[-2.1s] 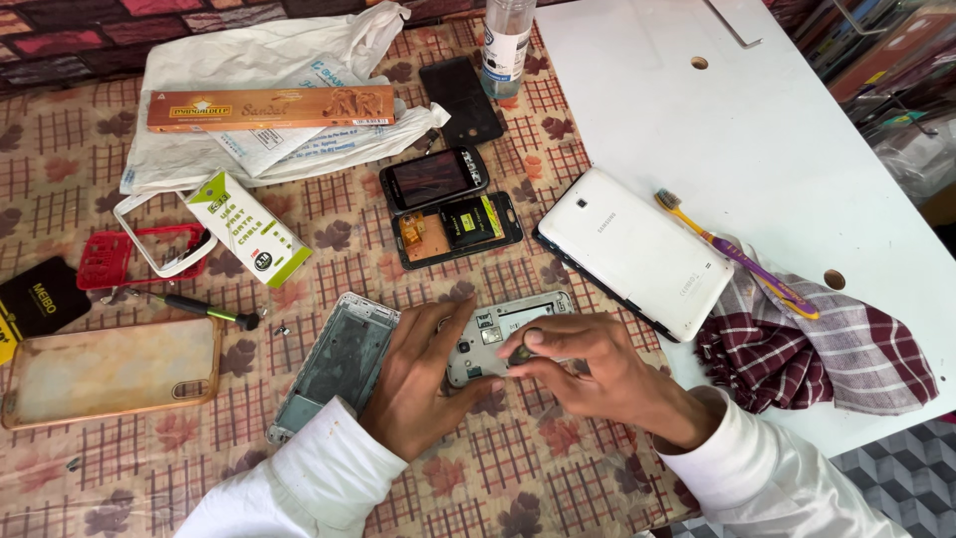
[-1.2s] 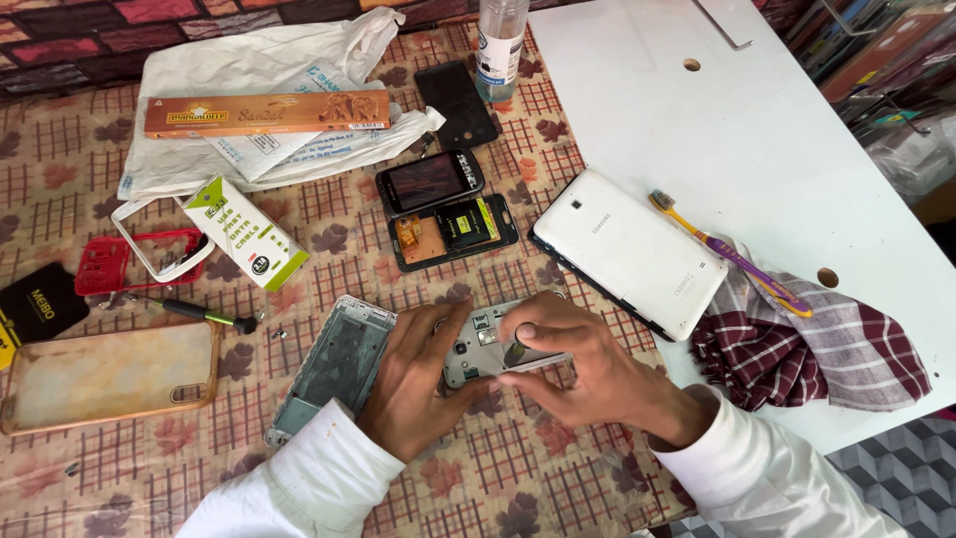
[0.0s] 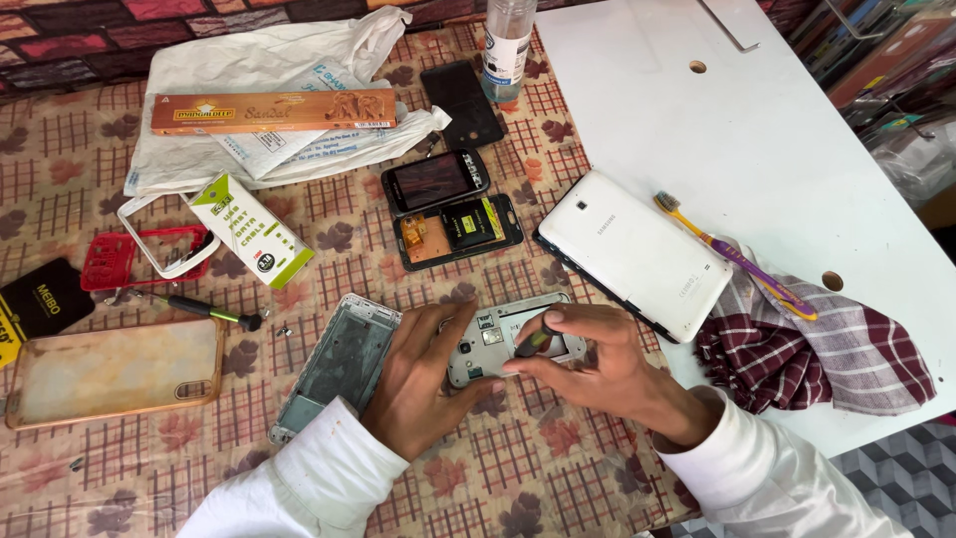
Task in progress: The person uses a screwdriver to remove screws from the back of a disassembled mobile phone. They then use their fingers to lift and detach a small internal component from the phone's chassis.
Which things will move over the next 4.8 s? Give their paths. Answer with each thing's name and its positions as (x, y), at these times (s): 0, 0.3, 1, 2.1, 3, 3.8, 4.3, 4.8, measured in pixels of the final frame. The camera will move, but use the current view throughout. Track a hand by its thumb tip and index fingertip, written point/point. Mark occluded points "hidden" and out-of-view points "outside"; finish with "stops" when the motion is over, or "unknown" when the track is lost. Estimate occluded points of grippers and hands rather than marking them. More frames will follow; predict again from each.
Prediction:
black and green precision screwdriver: (536, 341) (536, 340) (551, 318) (551, 323) stops
left hand: (499, 391)/(472, 301) (499, 392)/(473, 302) (493, 377)/(486, 345) (487, 371)/(483, 357) (480, 369)/(481, 357) (489, 377)/(482, 358) (486, 376)/(478, 363) (483, 373)/(477, 358)
right hand: (515, 370)/(547, 313) (515, 371)/(549, 312) (534, 338)/(604, 288) (528, 345)/(600, 292) (526, 345)/(599, 296) (527, 349)/(596, 298) stops

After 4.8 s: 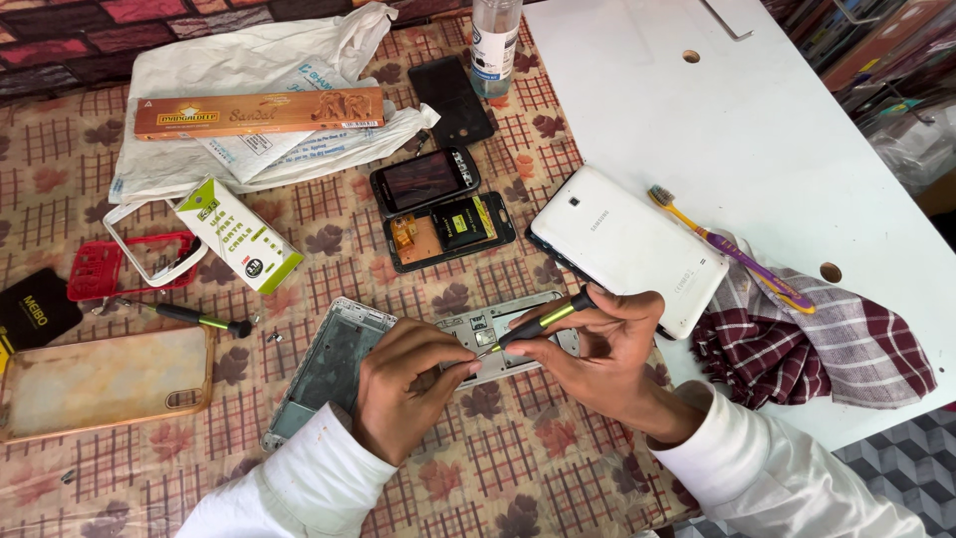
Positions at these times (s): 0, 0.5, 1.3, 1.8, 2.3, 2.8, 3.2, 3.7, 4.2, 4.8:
black and green precision screwdriver: (541, 323) (539, 323) (545, 323) (545, 323) (552, 297) (545, 299) stops
left hand: (475, 371)/(468, 357) (475, 371)/(468, 357) (475, 365)/(467, 345) (471, 361)/(469, 349) (468, 359)/(469, 345) (461, 357)/(465, 342) (463, 357)/(465, 343) (463, 356)/(465, 342) (464, 357)/(464, 340) (471, 367)/(464, 327)
right hand: (524, 343)/(591, 299) (522, 346)/(590, 300) (527, 344)/(605, 300) (525, 345)/(599, 298) (540, 313)/(606, 261) (543, 309)/(604, 265) (542, 313)/(602, 265) (540, 316)/(601, 275) (537, 321)/(597, 275) (537, 319)/(580, 266)

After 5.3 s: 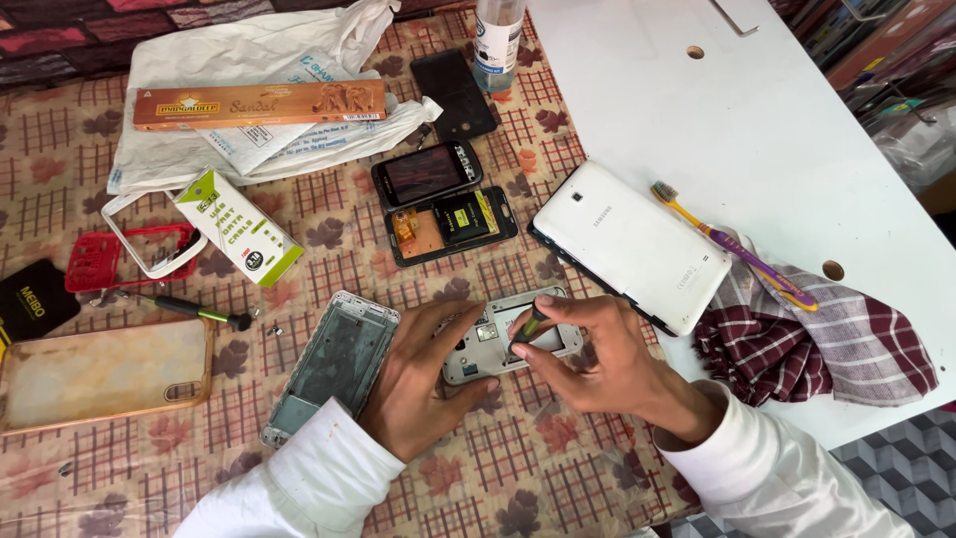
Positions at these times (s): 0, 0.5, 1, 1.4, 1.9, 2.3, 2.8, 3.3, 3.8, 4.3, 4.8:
black and green precision screwdriver: (527, 329) (538, 337) (534, 332) (537, 331) (536, 332) (532, 334) (528, 336) (538, 331) (539, 322) (529, 332) (514, 348)
left hand: (490, 390)/(479, 307) (495, 386)/(479, 321) (480, 365)/(477, 345) (478, 362)/(474, 347) (478, 364)/(474, 352) (476, 362)/(474, 352) (472, 359)/(473, 348) (480, 366)/(477, 346) (500, 393)/(474, 305) (494, 388)/(478, 307) (492, 385)/(474, 306)
right hand: (522, 346)/(545, 305) (530, 356)/(578, 307) (523, 356)/(579, 296) (528, 353)/(584, 297) (527, 353)/(584, 295) (522, 355)/(582, 297) (513, 360)/(569, 302) (524, 347)/(585, 298) (534, 342)/(568, 289) (527, 354)/(553, 306) (501, 372)/(528, 327)

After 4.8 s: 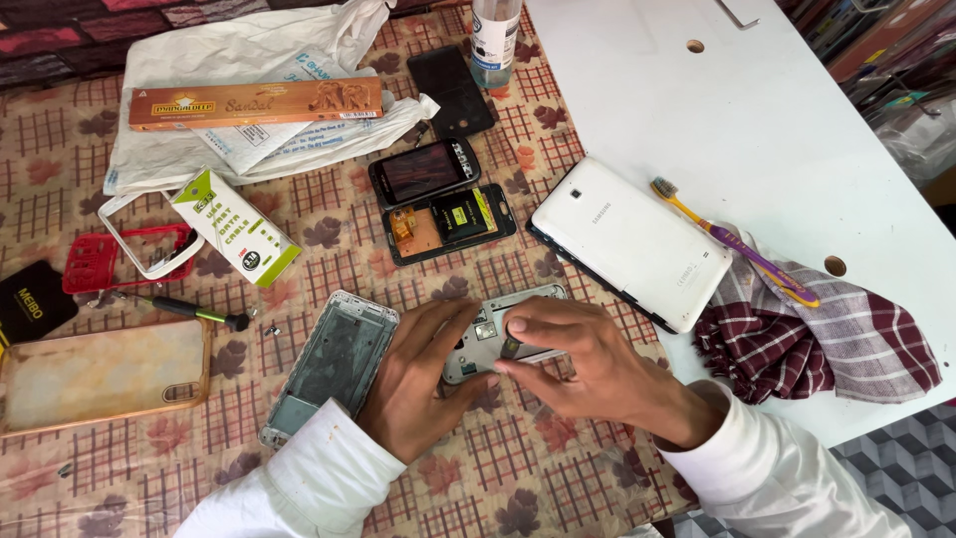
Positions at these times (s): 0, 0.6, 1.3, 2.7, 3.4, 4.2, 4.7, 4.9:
black and green precision screwdriver: (511, 344) (515, 344) (505, 353) (510, 376) (505, 381) (515, 355) (521, 354) (527, 345)
left hand: (490, 382)/(472, 303) (489, 382)/(470, 300) (487, 384)/(474, 304) (495, 386)/(491, 323) (490, 389)/(488, 326) (494, 390)/(487, 330) (494, 390)/(486, 332) (492, 390)/(482, 320)
right hand: (498, 368)/(524, 323) (506, 371)/(517, 326) (507, 368)/(528, 353) (513, 393)/(517, 377) (503, 377)/(498, 375) (505, 377)/(513, 331) (513, 377)/(529, 328) (517, 364)/(546, 325)

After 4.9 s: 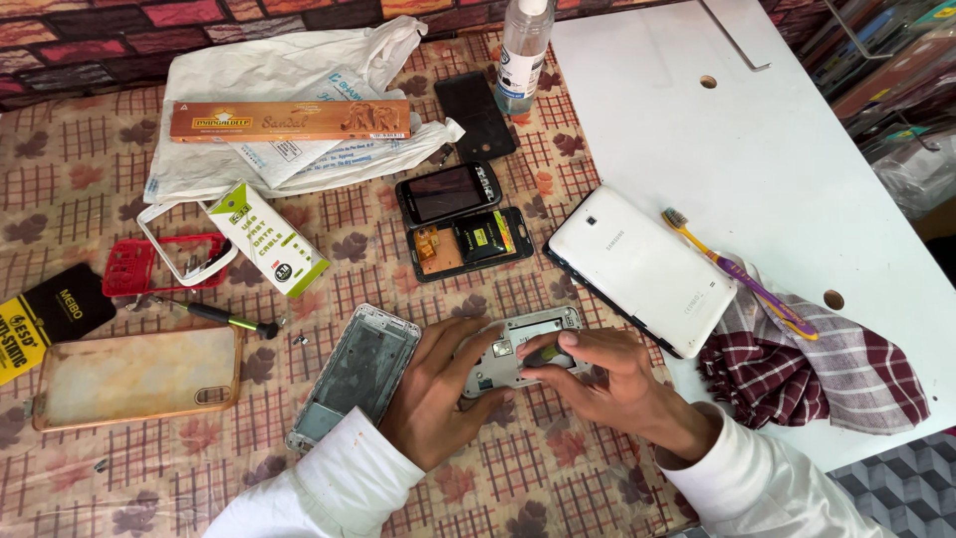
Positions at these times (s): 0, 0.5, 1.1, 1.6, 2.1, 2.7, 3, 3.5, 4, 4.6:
black and green precision screwdriver: (542, 354) (536, 320) (511, 326) (551, 293) (558, 286) (555, 289) (554, 290) (555, 292) (564, 291) (625, 296)
left hand: (503, 398)/(496, 328) (505, 396)/(470, 283) (506, 396)/(476, 291) (509, 397)/(485, 299) (494, 362)/(491, 339) (498, 361)/(491, 342) (497, 357)/(491, 346) (497, 358)/(492, 349) (494, 362)/(489, 355) (482, 352)/(484, 337)
right hand: (530, 373)/(563, 335) (525, 342)/(572, 294) (502, 346)/(537, 297) (535, 312)/(592, 257) (541, 304)/(600, 237) (540, 308)/(596, 243) (538, 309)/(595, 247) (537, 314)/(594, 251) (544, 315)/(607, 252) (587, 302)/(684, 293)

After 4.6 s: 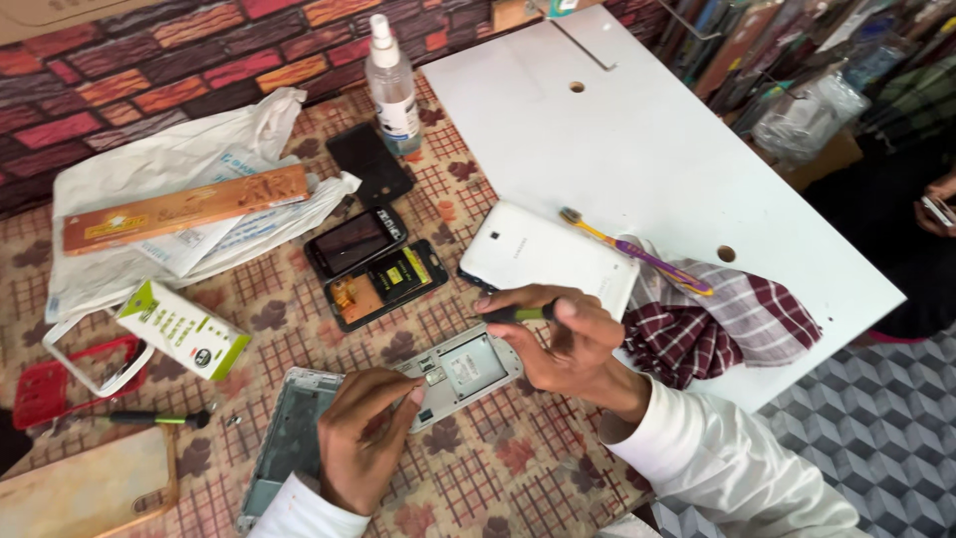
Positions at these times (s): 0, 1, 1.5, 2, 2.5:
black and green precision screwdriver: (517, 314) (453, 330) (466, 353) (482, 321) (512, 312)
right hand: (494, 326)/(555, 302) (471, 330)/(468, 320) (482, 402)/(483, 346) (483, 338)/(491, 326) (514, 311)/(534, 263)

